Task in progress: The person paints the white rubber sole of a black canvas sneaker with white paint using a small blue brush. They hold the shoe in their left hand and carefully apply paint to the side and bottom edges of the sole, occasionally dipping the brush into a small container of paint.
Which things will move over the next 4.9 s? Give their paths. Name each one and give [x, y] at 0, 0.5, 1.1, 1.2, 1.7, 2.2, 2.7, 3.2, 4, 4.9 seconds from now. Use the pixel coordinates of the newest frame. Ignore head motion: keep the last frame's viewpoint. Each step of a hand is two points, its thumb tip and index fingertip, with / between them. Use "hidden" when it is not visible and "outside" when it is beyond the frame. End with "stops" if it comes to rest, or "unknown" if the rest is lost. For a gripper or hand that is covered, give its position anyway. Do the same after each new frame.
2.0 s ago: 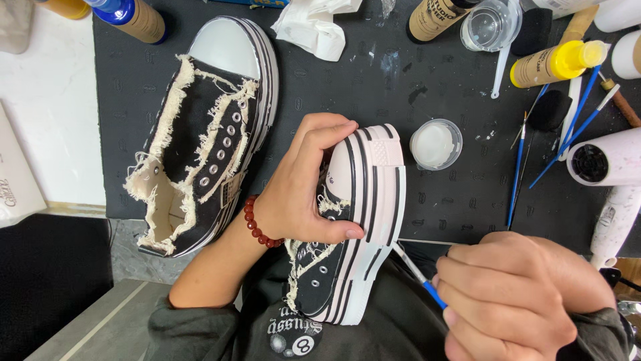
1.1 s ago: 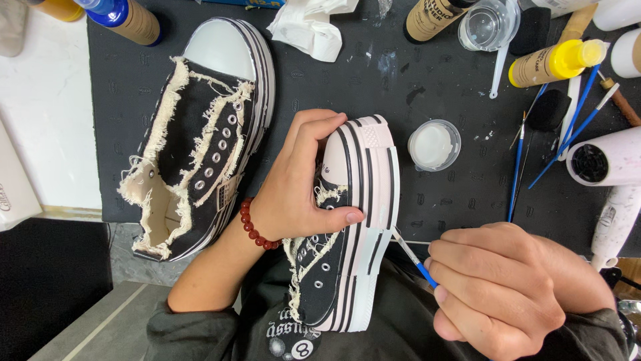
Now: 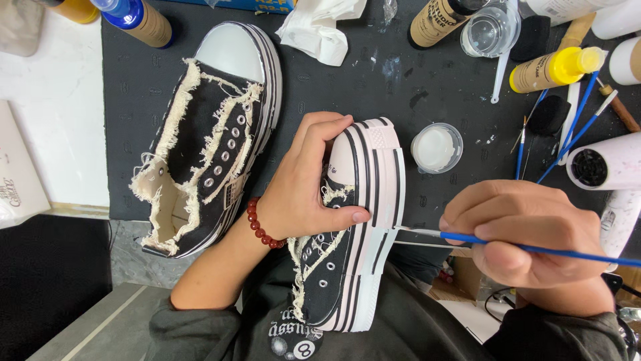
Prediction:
small blue paintbrush: [516, 246] [514, 253] [578, 165] [574, 150] [476, 138] [485, 122] [488, 125] [498, 123] [512, 125] [479, 127]
right hand: [470, 241]/[470, 221] [455, 230]/[460, 221] [555, 146]/[550, 152] [536, 134]/[533, 142] [442, 142]/[454, 143] [450, 135]/[453, 131] [456, 135]/[455, 131] [464, 136]/[461, 131] [474, 134]/[476, 133] [430, 174]/[429, 177]

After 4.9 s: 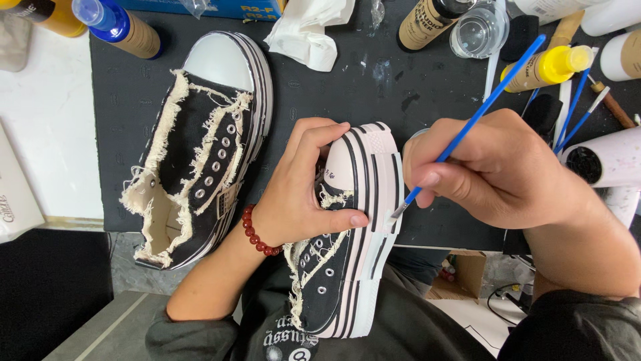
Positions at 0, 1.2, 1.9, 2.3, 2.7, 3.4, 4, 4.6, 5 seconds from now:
small blue paintbrush: [468, 127] [508, 154] [488, 207] [506, 201] [508, 186] [508, 144] [508, 143] [484, 208] [485, 227]
right hand: [421, 176]/[421, 178] [421, 193]/[431, 171] [421, 246]/[428, 220] [425, 240]/[435, 215] [426, 211]/[437, 186] [441, 173]/[438, 157] [448, 178]/[440, 162] [413, 245]/[423, 218] [426, 256]/[432, 231]

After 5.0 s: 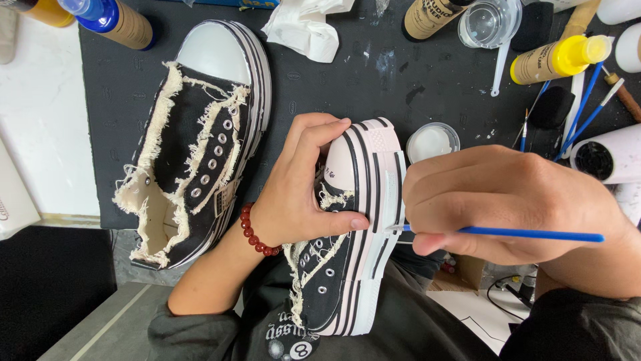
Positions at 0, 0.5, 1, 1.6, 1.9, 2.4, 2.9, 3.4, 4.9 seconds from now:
small blue paintbrush: [495, 232] [487, 230] [493, 231] [478, 228] [508, 226] [487, 231] [518, 196] [524, 172] [492, 212]
right hand: [431, 260]/[438, 234] [423, 264]/[435, 235] [424, 266]/[438, 240] [418, 258]/[432, 231] [418, 256]/[435, 229] [416, 257]/[433, 232] [432, 226]/[443, 204] [432, 192]/[448, 172] [420, 241]/[431, 212]

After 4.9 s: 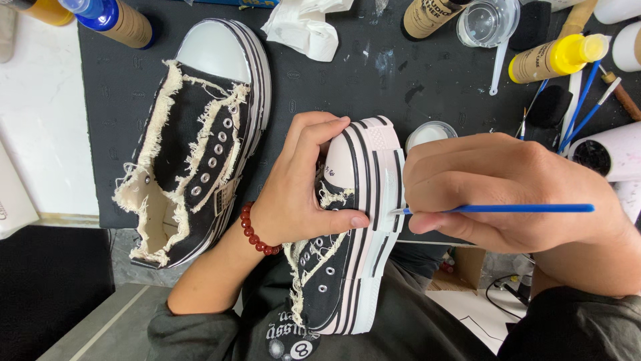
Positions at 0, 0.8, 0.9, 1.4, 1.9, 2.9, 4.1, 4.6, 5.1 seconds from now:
black canvas sneaker with striped sole: [352, 226] [352, 226] [352, 226] [352, 226] [352, 226] [352, 225] [348, 229] [349, 242] [341, 264]
small blue paintbrush: [491, 209] [523, 153] [526, 150] [495, 212] [505, 224] [460, 243] [596, 187] [594, 265] [463, 108]
small plastic cup of white paint: [431, 137] [431, 137] [431, 137] [431, 137] [431, 137] [431, 137] [431, 137] [431, 137] [444, 154]
left hand: [367, 227]/[340, 125] [367, 228]/[341, 125] [367, 226]/[342, 122] [368, 226]/[341, 124] [367, 228]/[340, 124] [368, 227]/[342, 124] [359, 201]/[329, 100] [314, 208]/[288, 119] [297, 240]/[264, 151]
right hand: [420, 238]/[431, 209] [427, 170]/[445, 148] [447, 167]/[459, 145] [428, 252]/[438, 229] [426, 255]/[435, 231] [416, 255]/[412, 231] outside/[627, 166] [611, 283]/[596, 249] [408, 156]/[462, 91]

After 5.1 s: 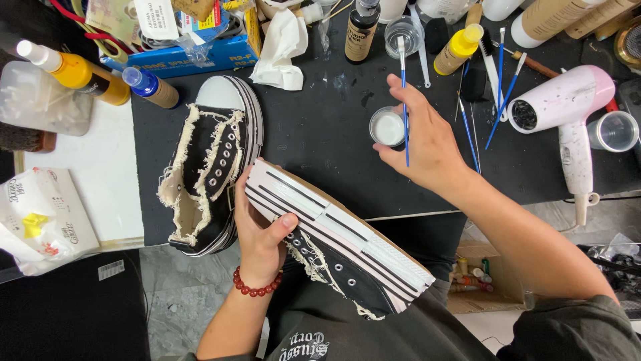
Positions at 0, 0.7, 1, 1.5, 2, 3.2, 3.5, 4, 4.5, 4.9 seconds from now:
black canvas sneaker with striped sole: [335, 241] [363, 201] [365, 185] [329, 172] [323, 166] [334, 150] stops
small blue paintbrush: [405, 100] [566, 161] [494, 154] [372, 71] [351, 73] [408, 180] [404, 183] [398, 198] [399, 207] [394, 194]
small plastic cup of white paint: [389, 127] [389, 97] stops
left hand: [292, 217]/[261, 162] [313, 196]/[266, 157] [301, 234]/[256, 190] [301, 283]/[271, 202] [341, 256]/[285, 194] [345, 258]/[296, 182] stops
right hand: [378, 150]/[396, 86] [499, 182]/[560, 135] [425, 176]/[493, 144] [340, 120]/[362, 62] [332, 113]/[340, 61] [396, 176]/[386, 177] [393, 179]/[382, 178] [378, 195]/[375, 191] [375, 205]/[375, 198] [369, 194]/[372, 187]

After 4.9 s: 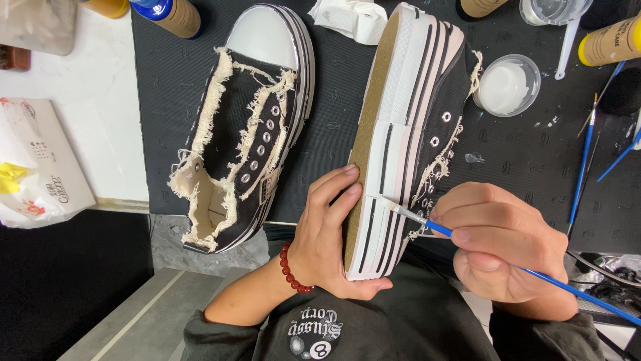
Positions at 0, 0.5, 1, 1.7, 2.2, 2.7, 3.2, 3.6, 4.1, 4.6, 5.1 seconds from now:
small blue paintbrush: [509, 263] [509, 272] [511, 265] [479, 306] [468, 308] [436, 326] [450, 316] [448, 328] [466, 306] [449, 321] [457, 321]
right hand: [471, 254]/[468, 232] [460, 264]/[458, 240] [473, 255]/[468, 233] [448, 300]/[446, 274] [433, 304]/[445, 281] [420, 333]/[430, 297] [419, 310]/[431, 283] [429, 336]/[438, 299] [423, 292]/[434, 270] [437, 333]/[440, 300] [433, 341]/[436, 291]

